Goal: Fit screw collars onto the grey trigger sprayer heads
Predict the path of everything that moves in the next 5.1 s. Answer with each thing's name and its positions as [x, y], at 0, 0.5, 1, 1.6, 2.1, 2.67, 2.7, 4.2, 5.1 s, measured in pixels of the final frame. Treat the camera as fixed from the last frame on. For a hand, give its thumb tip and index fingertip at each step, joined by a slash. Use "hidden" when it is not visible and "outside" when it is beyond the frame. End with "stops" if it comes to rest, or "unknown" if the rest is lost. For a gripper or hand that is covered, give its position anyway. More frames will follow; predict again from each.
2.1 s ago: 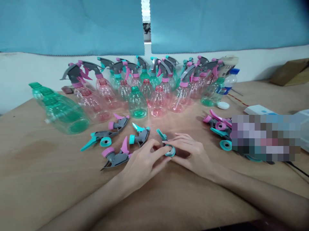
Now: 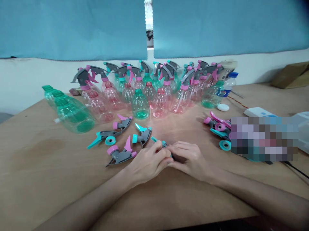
grey trigger sprayer head with teal collar: [164, 144] [167, 145] [167, 146] [168, 142] [168, 142] [168, 143] [169, 143] [170, 142] [169, 146]
small white gasket ring: hidden [161, 151] [159, 149] [166, 149] [173, 150] [169, 150] [170, 150] [172, 149] [170, 152]
left hand: [171, 159]/[166, 161] [167, 153]/[164, 154] [162, 151]/[164, 151] [160, 147]/[167, 146] [165, 151]/[174, 151] [165, 151]/[168, 149] [166, 152]/[169, 149] [170, 163]/[175, 157] [170, 161]/[172, 159]
right hand: [166, 162]/[164, 156] [167, 158]/[163, 149] [167, 158]/[163, 148] [167, 156]/[165, 144] [168, 156]/[165, 145] [168, 156]/[165, 146] [169, 156]/[165, 146] [170, 156]/[166, 144] [170, 159]/[165, 147]

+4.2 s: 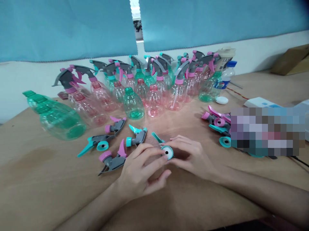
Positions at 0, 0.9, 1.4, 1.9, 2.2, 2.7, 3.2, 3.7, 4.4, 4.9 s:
grey trigger sprayer head with teal collar: [166, 146] [163, 149] [164, 147] [163, 147] [161, 150] [160, 151] [159, 151] [161, 147] [163, 146] [164, 144]
small white gasket ring: [167, 153] [165, 157] [166, 154] [166, 155] [163, 159] [162, 159] [162, 158] [165, 153] [166, 154] [167, 152]
left hand: [166, 169]/[171, 162] [166, 167]/[168, 164] [167, 166]/[171, 161] [165, 161]/[170, 156] [163, 160]/[166, 156] [164, 160]/[163, 158] [162, 159]/[163, 158] [162, 162]/[166, 156] [168, 165]/[170, 161] [167, 165]/[169, 161]

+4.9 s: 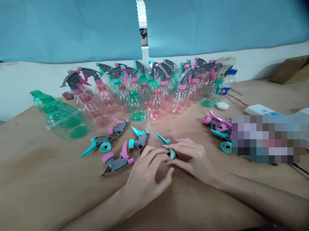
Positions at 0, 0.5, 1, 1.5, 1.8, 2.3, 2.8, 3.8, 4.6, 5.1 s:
grey trigger sprayer head with teal collar: [168, 146] [169, 145] [168, 145] [166, 147] [166, 146] [192, 128] [196, 129] [204, 130] stops
grey trigger sprayer head with teal collar: [141, 139] [141, 139] [141, 139] [141, 139] [141, 139] [141, 139] [141, 139] [143, 141] [166, 148] [169, 148]
small white gasket ring: [171, 154] [172, 153] [170, 153] [169, 153] [170, 151] [189, 129] [194, 131] [204, 135] stops
left hand: [170, 168]/[172, 164] [167, 164]/[175, 160] [170, 169]/[175, 157] [157, 153]/[161, 154] [157, 153]/[161, 152] [162, 161]/[165, 161] [166, 169]/[169, 171] [178, 189]/[175, 188] [162, 159]/[165, 154] [164, 161]/[169, 153]
right hand: [169, 160]/[165, 148] [170, 159]/[165, 148] [170, 157]/[165, 148] [167, 161]/[165, 149] [166, 162]/[166, 149] [187, 136]/[188, 133] unknown

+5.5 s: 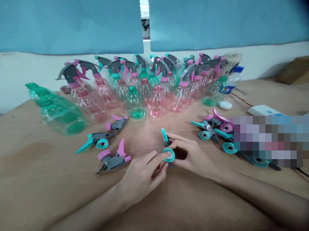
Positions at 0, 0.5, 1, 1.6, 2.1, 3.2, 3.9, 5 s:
grey trigger sprayer head with teal collar: [168, 148] [164, 149] [164, 151] stops
small white gasket ring: [169, 155] [166, 156] hidden hidden hidden [160, 158] [165, 157] hidden
left hand: [163, 164]/[171, 155] [164, 164]/[168, 158] [162, 167]/[165, 166] [164, 169]/[164, 171] [163, 164]/[160, 168] [156, 158]/[153, 166] [162, 160]/[166, 162] [163, 159]/[156, 161]
right hand: [169, 158]/[167, 155] [168, 159]/[163, 153] [167, 159]/[162, 156] [166, 164]/[162, 158] [166, 160]/[163, 154] [166, 161]/[163, 153] [166, 161]/[162, 154] [167, 160]/[162, 155]

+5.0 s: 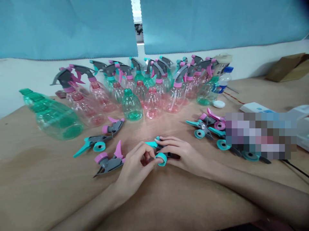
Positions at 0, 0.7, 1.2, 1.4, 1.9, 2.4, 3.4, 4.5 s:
grey trigger sprayer head with teal collar: [160, 152] [160, 150] [160, 150] [160, 150] [161, 149] stops
left hand: [159, 158]/[152, 161] [156, 155]/[158, 158] [156, 156]/[158, 158] [157, 156]/[158, 157] [158, 156]/[160, 156] [160, 163]/[167, 156] [170, 174]/[170, 162] [158, 164]/[167, 160]
right hand: [163, 160]/[158, 155] [162, 159]/[157, 153] [162, 159]/[157, 153] [162, 159]/[157, 153] [162, 159]/[158, 152] [164, 156]/[159, 148] [163, 160]/[160, 152] [163, 159]/[160, 151]

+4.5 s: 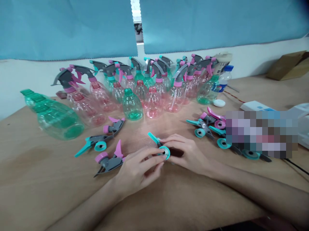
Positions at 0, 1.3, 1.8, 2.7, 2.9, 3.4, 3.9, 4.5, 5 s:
left hand: [158, 163]/[167, 159] [163, 167]/[170, 162] [158, 162]/[168, 158] [160, 164]/[168, 157] [159, 163]/[167, 157] [157, 158]/[162, 156] [162, 164]/[167, 156] [163, 163]/[163, 157] [163, 166]/[166, 162]

